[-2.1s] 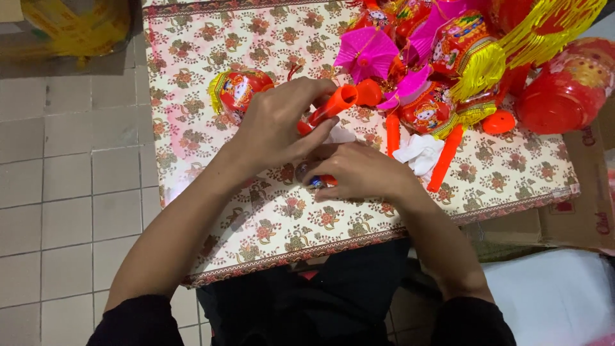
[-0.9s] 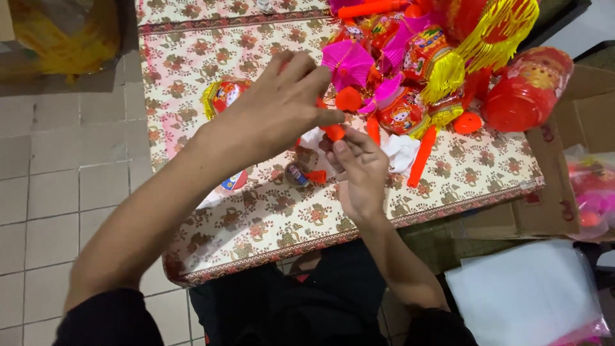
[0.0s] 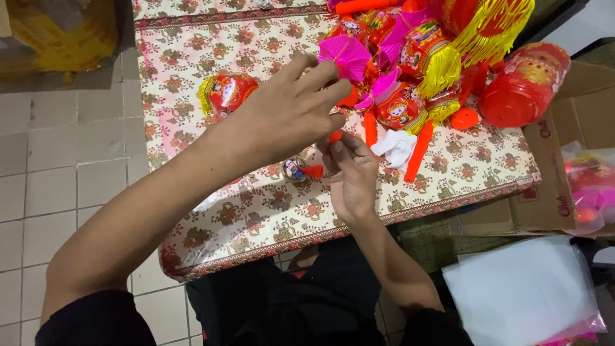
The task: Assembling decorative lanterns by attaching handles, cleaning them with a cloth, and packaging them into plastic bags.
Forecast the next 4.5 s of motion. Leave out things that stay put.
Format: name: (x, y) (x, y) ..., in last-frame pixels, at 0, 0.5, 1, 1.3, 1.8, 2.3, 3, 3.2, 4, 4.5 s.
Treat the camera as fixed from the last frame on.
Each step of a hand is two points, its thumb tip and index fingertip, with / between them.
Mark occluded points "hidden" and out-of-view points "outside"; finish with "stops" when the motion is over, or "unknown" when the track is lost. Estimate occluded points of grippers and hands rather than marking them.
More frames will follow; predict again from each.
red plastic handle tube: (334, 135) (336, 146) (335, 156) (334, 162) (329, 160) (315, 156) (295, 150) (285, 139) (295, 171) (299, 177)
blue and white battery: hidden hidden hidden hidden hidden hidden (333, 170) (299, 178) hidden hidden
left hand: (320, 121)/(323, 122) (317, 140)/(341, 137) (302, 142)/(326, 146) (315, 161)/(321, 145) (307, 151)/(297, 136) (298, 154)/(298, 139) (297, 162)/(294, 140) (289, 158)/(288, 134) (296, 179)/(304, 160) (300, 183)/(308, 164)
right hand: (338, 145)/(339, 134) (341, 157)/(339, 143) (336, 165)/(333, 153) (335, 168)/(332, 155) (334, 161)/(323, 159) (322, 165)/(313, 155) (339, 182)/(345, 170) (309, 192)/(312, 182) (299, 188)/(301, 185) (302, 187)/(307, 176)

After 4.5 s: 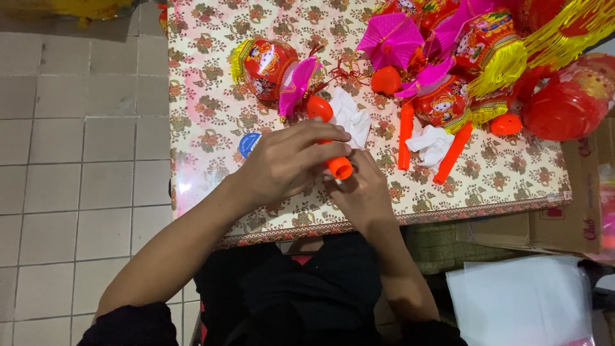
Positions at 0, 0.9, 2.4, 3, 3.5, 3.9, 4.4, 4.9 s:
red plastic handle tube: (337, 164) (319, 126) (325, 142) (323, 123) (327, 133) (328, 139) stops
red handle end cap: hidden (349, 159) (362, 123) hidden hidden hidden hidden hidden
left hand: (338, 172)/(350, 153) (315, 136)/(331, 111) (325, 141)/(343, 127) (316, 131)/(337, 110) (312, 133)/(340, 120) (317, 134)/(346, 126) stops
right hand: (327, 174)/(334, 163) (348, 168)/(343, 148) (358, 120)/(349, 111) (328, 168)/(341, 155) (328, 176)/(345, 155) (329, 174)/(343, 156) (331, 167)/(341, 157) (331, 163)/(341, 155)

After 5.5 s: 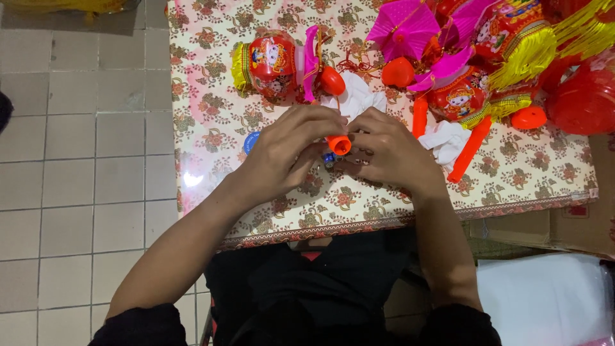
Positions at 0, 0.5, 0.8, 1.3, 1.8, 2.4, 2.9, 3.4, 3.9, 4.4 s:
red plastic handle tube: (337, 144) (334, 132) (324, 128) (326, 134) (329, 137) (295, 109) (319, 134) (314, 134) (321, 108) (318, 93)
red handle end cap: hidden hidden hidden (350, 141) (349, 139) (386, 99) (378, 116) (349, 123) (356, 102) (369, 105)
left hand: (331, 143)/(347, 130) (324, 135)/(344, 120) (307, 129)/(336, 112) (325, 140)/(344, 117) (327, 142)/(345, 124) (289, 112)/(301, 77) (329, 133)/(339, 114) (327, 137)/(332, 119) (340, 112)/(346, 103) (317, 86)/(315, 52)
right hand: (337, 164)/(351, 156) (338, 157)/(352, 155) (338, 165)/(345, 152) (349, 156)/(342, 139) (349, 159)/(343, 138) (381, 114)/(384, 97) (367, 133)/(384, 103) (349, 126)/(347, 120) (358, 111)/(356, 97) (362, 115)/(371, 99)

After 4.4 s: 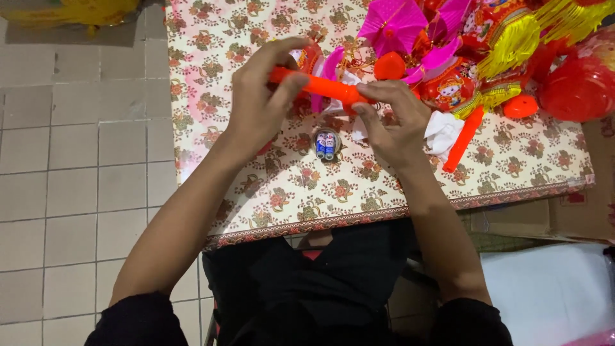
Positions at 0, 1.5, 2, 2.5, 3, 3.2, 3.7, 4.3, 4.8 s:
red plastic handle tube: (309, 85) (314, 95) (315, 94) (323, 100) (326, 96) (336, 105) (345, 70) (326, 92) (312, 98)
red handle end cap: (359, 95) (365, 99) (365, 98) (368, 100) (372, 95) (384, 87) (392, 57) (342, 53) hidden
red lantern with pink roof and yellow fringe: (303, 67) (303, 67) (303, 67) (303, 67) (303, 67) (303, 67) (290, 74) (264, 58) (269, 47)
white wiping cloth: (354, 115) (354, 115) (354, 115) (354, 115) (354, 115) (354, 115) (354, 115) (354, 115) (346, 101)
left hand: (308, 77)/(304, 45) (313, 101)/(316, 69) (313, 96)/(314, 61) (312, 94)/(319, 87) (308, 96)/(317, 81) (289, 88)/(298, 29) (305, 90)/(288, 41) (230, 40)/(266, 50) (239, 36)/(281, 58)
right hand: (354, 105)/(362, 89) (364, 103)/(362, 89) (361, 102)/(364, 87) (359, 105)/(364, 85) (375, 101)/(369, 82) (399, 88)/(391, 74) (401, 55)/(397, 46) (356, 43)/(339, 39) (345, 92)/(347, 74)

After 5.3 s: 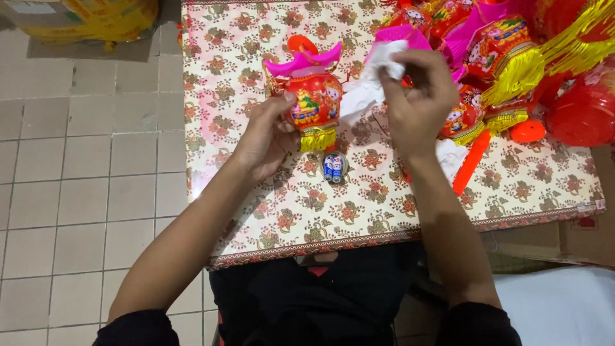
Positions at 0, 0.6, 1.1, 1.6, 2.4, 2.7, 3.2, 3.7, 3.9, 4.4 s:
red lantern with pink roof and yellow fringe: (312, 99) (322, 110) (330, 108) (309, 96) (299, 115) (294, 121) (299, 121) (298, 108) (294, 111) (301, 117)
white wiping cloth: (373, 77) (335, 104) (370, 87) (342, 83) (331, 110) (321, 114) (329, 113) (304, 134) (330, 108) (330, 107)
left hand: (296, 99)/(297, 106) (326, 126)/(315, 109) (333, 128)/(322, 112) (298, 104)/(300, 103) (264, 86)/(286, 92) (266, 95)/(295, 105) (263, 85)/(302, 97) (266, 84)/(298, 100) (265, 84)/(301, 101) (267, 81)/(309, 98)
right hand: (383, 71)/(395, 61) (352, 98)/(358, 96) (364, 91)/(375, 69) (345, 98)/(343, 88) (320, 119)/(325, 107) (314, 122)/(315, 119) (327, 109)/(328, 105) (296, 148)/(299, 147) (324, 114)/(327, 120) (329, 111)/(330, 108)

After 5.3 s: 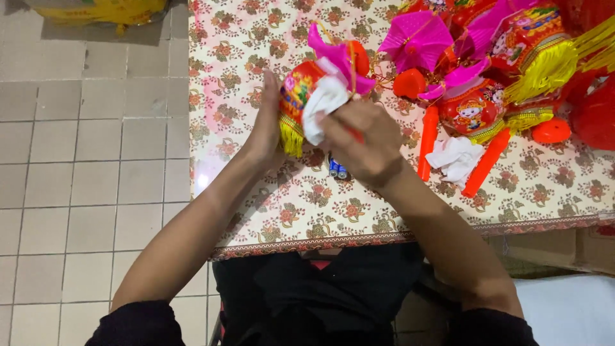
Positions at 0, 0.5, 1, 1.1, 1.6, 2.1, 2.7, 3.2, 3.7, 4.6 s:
red plastic handle tube: (354, 133) (354, 133) (354, 133) (354, 133) (354, 133) (354, 133) (354, 133) (354, 133) (348, 129) (364, 122)
red handle end cap: hidden hidden hidden hidden hidden hidden hidden (336, 102) (349, 91) (378, 66)
red lantern with pink roof and yellow fringe: (311, 92) (310, 91) (306, 99) (307, 93) (300, 90) (306, 93) (305, 96) (285, 88) (289, 85) (316, 83)
white wiping cloth: (323, 108) (322, 105) (334, 95) (319, 113) (312, 114) (330, 99) (325, 107) (385, 82) (363, 91) (351, 114)
left hand: (283, 74)/(309, 86) (295, 74)/(302, 79) (276, 68)/(317, 92) (276, 70)/(315, 90) (269, 66)/(313, 85) (274, 71)/(303, 84) (276, 75)/(308, 86) (246, 61)/(282, 53) (256, 64)/(293, 70) (281, 72)/(313, 67)
right hand: (327, 126)/(320, 119) (319, 124)/(316, 122) (335, 105)/(336, 105) (317, 128)/(315, 125) (315, 133)/(312, 127) (332, 110)/(335, 102) (327, 127)/(328, 140) (403, 81)/(403, 82) (350, 89)/(367, 76) (378, 64)/(359, 59)

